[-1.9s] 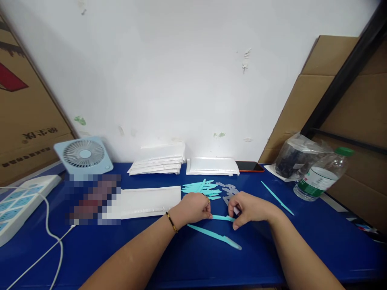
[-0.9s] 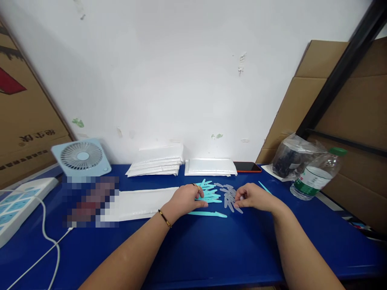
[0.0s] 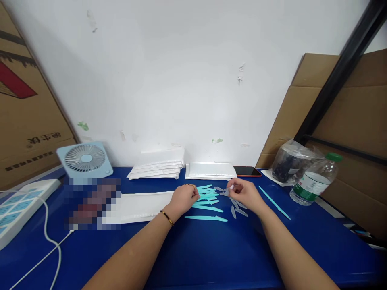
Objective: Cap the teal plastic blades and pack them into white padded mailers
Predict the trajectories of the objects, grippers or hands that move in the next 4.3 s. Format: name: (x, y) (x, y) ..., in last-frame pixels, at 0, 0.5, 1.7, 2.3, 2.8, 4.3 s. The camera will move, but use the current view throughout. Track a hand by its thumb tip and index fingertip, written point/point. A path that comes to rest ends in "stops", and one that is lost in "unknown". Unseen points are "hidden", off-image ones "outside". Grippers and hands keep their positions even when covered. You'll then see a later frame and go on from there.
left hand: (199, 196)/(197, 197) (202, 193)/(199, 195) (199, 196)/(196, 199) (198, 187)/(198, 192) (199, 188)/(198, 193) (203, 194)/(201, 186)
right hand: (228, 191)/(228, 190) (226, 186)/(228, 187) (234, 207)/(224, 204) (229, 194)/(224, 194) (223, 189)/(221, 187) (241, 180)/(238, 179)

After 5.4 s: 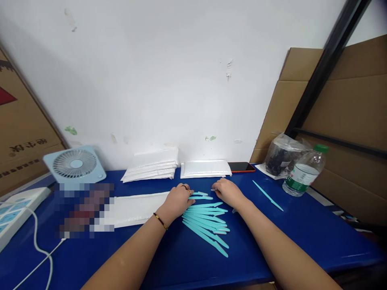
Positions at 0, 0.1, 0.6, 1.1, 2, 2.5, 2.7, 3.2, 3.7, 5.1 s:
left hand: (195, 200)/(196, 194) (196, 200)/(199, 196) (200, 206)/(200, 205) (195, 204)/(194, 205) (191, 188)/(192, 189) (192, 187)/(193, 190) (194, 188)/(195, 191) (199, 199)/(197, 195) (200, 207)/(196, 204) (200, 190)/(197, 197)
right hand: (217, 189)/(213, 191) (220, 190)/(213, 190) (219, 185)/(214, 185) (226, 193)/(219, 189) (221, 190)/(219, 192) (220, 190)/(218, 192) (217, 191)/(215, 192) (237, 212)/(234, 208) (222, 208)/(221, 205) (226, 179)/(227, 176)

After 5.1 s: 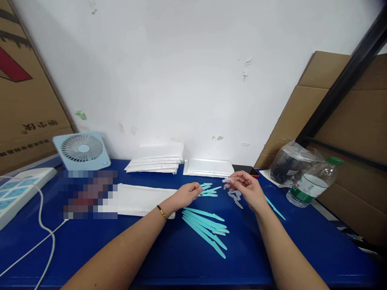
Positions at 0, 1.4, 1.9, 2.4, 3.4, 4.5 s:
teal plastic blade: (204, 213) (208, 213) (211, 203) hidden hidden hidden
left hand: (204, 188)/(200, 195) (204, 213)/(202, 212) (204, 204)/(201, 204) (206, 209)/(206, 204) (199, 190)/(198, 192) (206, 215)/(203, 212)
right hand: (232, 181)/(232, 178) (235, 205)/(236, 205) (225, 209)/(226, 208) (230, 185)/(225, 183) (224, 188)/(222, 188) (226, 197)/(228, 197)

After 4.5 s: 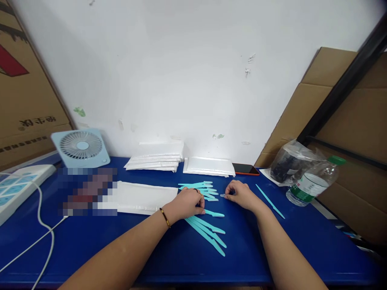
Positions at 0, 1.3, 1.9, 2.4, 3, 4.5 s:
teal plastic blade: hidden (209, 217) (207, 200) (209, 199) hidden hidden
teal plastic blade: (207, 230) (207, 230) (207, 230) (207, 230) (209, 232) (209, 193)
left hand: (205, 213)/(202, 210) (205, 214)/(203, 215) (202, 201)/(201, 201) (202, 199)/(201, 201) (207, 230)/(207, 221) (203, 193)/(202, 195)
right hand: (226, 195)/(228, 196) (233, 199)/(231, 198) (225, 203)/(223, 198) (224, 199)/(224, 195) (240, 189)/(241, 189) (221, 196)/(218, 197)

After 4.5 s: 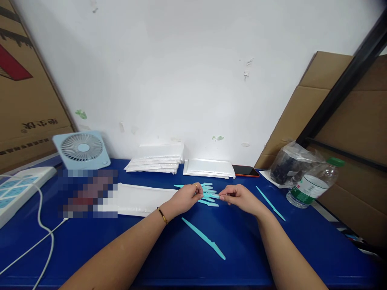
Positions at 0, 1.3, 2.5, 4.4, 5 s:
white padded mailer: (138, 201) (138, 201) (138, 201) (173, 228) (181, 211)
bunch of teal plastic blades: (206, 194) (206, 194) (214, 203) (261, 251) (248, 270)
teal plastic blade: (204, 238) (212, 190) hidden hidden hidden
left hand: (203, 195)/(202, 197) (205, 194)/(201, 195) (210, 204)/(209, 200) (167, 278)/(153, 269) (177, 223)/(184, 200)
right hand: (221, 198)/(218, 199) (227, 185)/(230, 184) (224, 200)/(217, 195) (244, 232)/(252, 229) (251, 254)/(254, 248)

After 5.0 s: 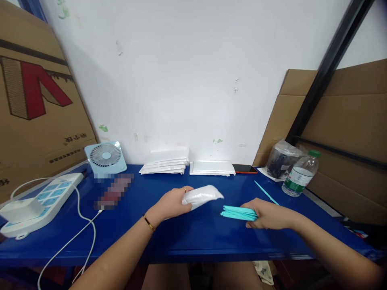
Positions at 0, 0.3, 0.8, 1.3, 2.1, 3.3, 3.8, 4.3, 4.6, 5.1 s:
white padded mailer: (192, 201) (198, 201) (208, 206) (210, 190) (183, 198) (208, 167) (216, 166) stops
white padded mailer: (167, 155) (167, 155) (167, 155) (167, 155) (167, 155) (167, 155) (203, 177) (203, 165) (202, 163) (178, 167)
bunch of teal plastic blades: (239, 213) (241, 197) (239, 197) hidden hidden hidden hidden hidden hidden hidden
left hand: (190, 207)/(194, 191) (194, 210)/(204, 193) (208, 221)/(215, 193) (215, 200)/(222, 185) (189, 174)/(203, 179) (158, 167)/(161, 168) (196, 173)/(197, 161) (210, 152)/(202, 145) (212, 153)/(203, 145) (185, 160)/(177, 152)
right hand: (249, 226)/(252, 222) (249, 205)/(250, 204) (244, 208)/(240, 201) (227, 170)/(208, 151) (208, 170)/(202, 167) (221, 162)/(218, 160) (214, 176)/(210, 174) (221, 177)/(217, 177) (218, 173)/(217, 179) (229, 174)/(228, 181)

